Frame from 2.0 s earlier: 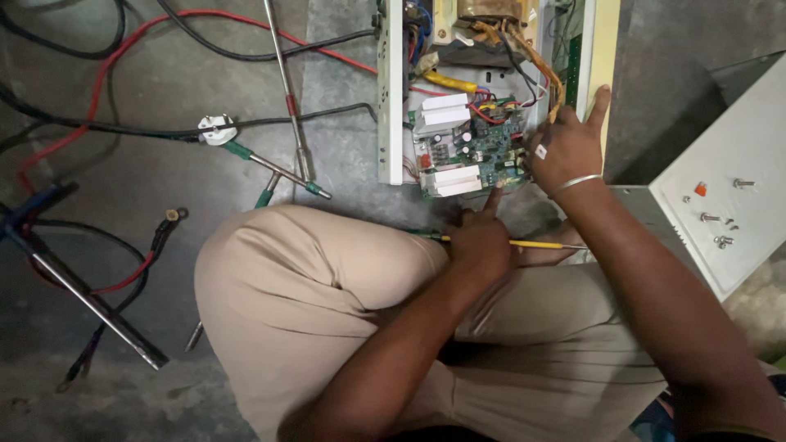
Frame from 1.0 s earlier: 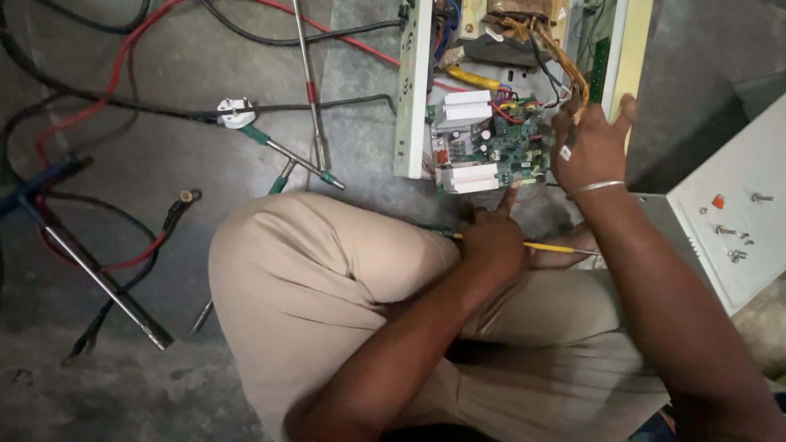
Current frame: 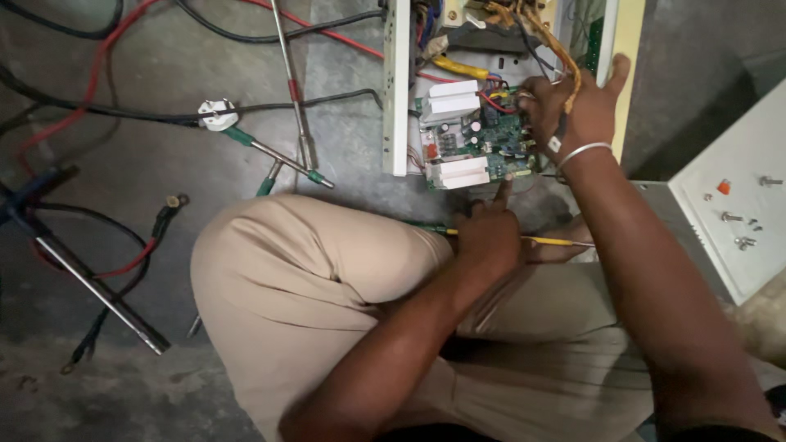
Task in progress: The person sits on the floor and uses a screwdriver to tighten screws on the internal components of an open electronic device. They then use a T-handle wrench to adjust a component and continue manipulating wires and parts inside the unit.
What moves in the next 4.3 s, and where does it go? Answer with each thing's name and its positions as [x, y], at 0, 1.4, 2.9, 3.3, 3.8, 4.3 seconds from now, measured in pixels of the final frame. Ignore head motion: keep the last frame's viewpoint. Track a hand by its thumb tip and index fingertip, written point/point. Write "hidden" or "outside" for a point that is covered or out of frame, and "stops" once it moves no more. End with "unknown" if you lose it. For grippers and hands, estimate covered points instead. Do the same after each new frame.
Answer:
yellow screwdriver with green handle: [526, 238] [510, 241] stops
white wire connector with thin colored wires: [521, 95] [515, 94] [523, 86] [517, 95] [506, 94] [496, 94]
left hand: [532, 252]/[505, 225] [525, 167]/[518, 131] [518, 173]/[515, 143] [520, 180]/[525, 127] [515, 173]/[514, 136] [517, 176]/[515, 132]
right hand: [531, 101]/[536, 91] [523, 91]/[527, 91] [537, 82]/[536, 75] [527, 120]/[526, 92] [506, 91]/[510, 80] [497, 95]/[497, 77]

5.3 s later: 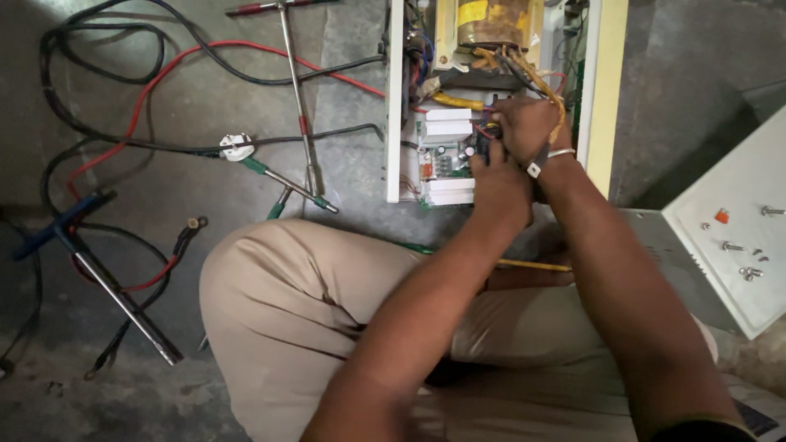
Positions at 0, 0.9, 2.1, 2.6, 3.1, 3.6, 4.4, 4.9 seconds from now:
left hand: [520, 200]/[522, 165] [519, 209]/[523, 170] [515, 201]/[518, 172] [514, 188]/[519, 164] [517, 196]/[519, 167] [520, 193]/[521, 160] [514, 197]/[514, 168] [516, 216]/[513, 174]

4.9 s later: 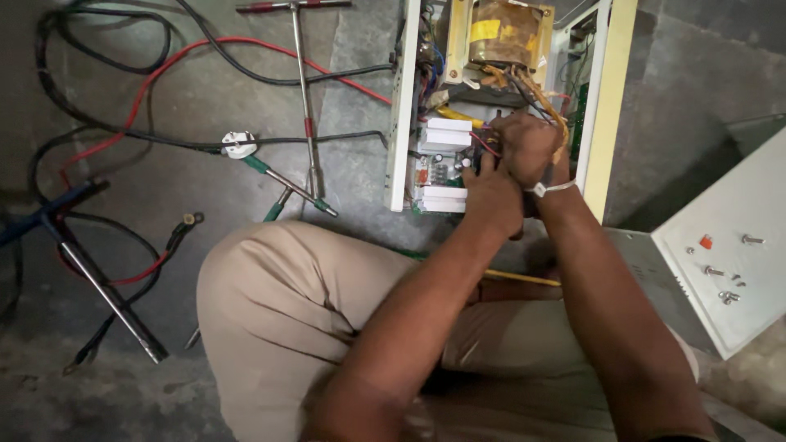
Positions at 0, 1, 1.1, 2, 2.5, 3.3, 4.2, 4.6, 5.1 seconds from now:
green circuit board with white heat sinks: [463, 167] [464, 167] [465, 166] [463, 165] [462, 172] [462, 172] [459, 182] stops
left hand: [512, 224]/[511, 182] [511, 204]/[512, 180] [514, 200]/[514, 183] [509, 203]/[509, 189] [508, 207]/[512, 184] [510, 208]/[511, 186] [505, 215]/[507, 190] stops

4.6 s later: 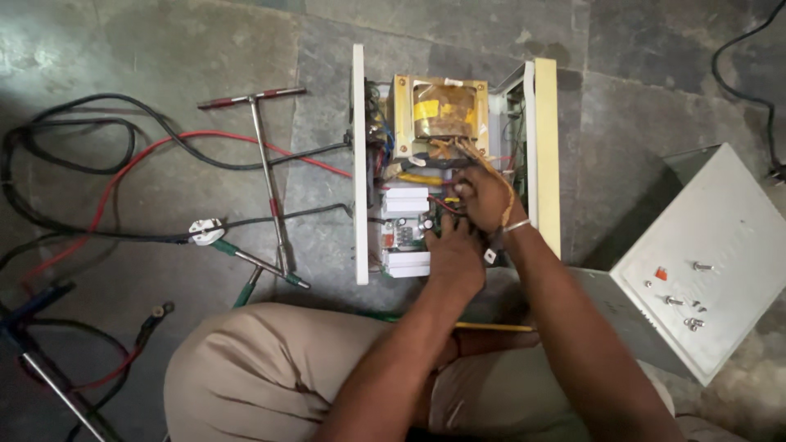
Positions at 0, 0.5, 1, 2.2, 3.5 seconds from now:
green circuit board with white heat sinks: [426, 233] [427, 235] [427, 237] [427, 218] [444, 250]
white wire connector with thin colored wires: [458, 188] [458, 192] [455, 197] [467, 201] [449, 221]
left hand: [475, 256]/[477, 233] [474, 261]/[476, 236] [477, 260]/[479, 247] [466, 248]/[463, 224] [457, 226]/[455, 199]
right hand: [463, 187]/[459, 181] [455, 193]/[452, 183] [463, 194]/[455, 188] [476, 215]/[467, 206] [461, 243]/[455, 237]

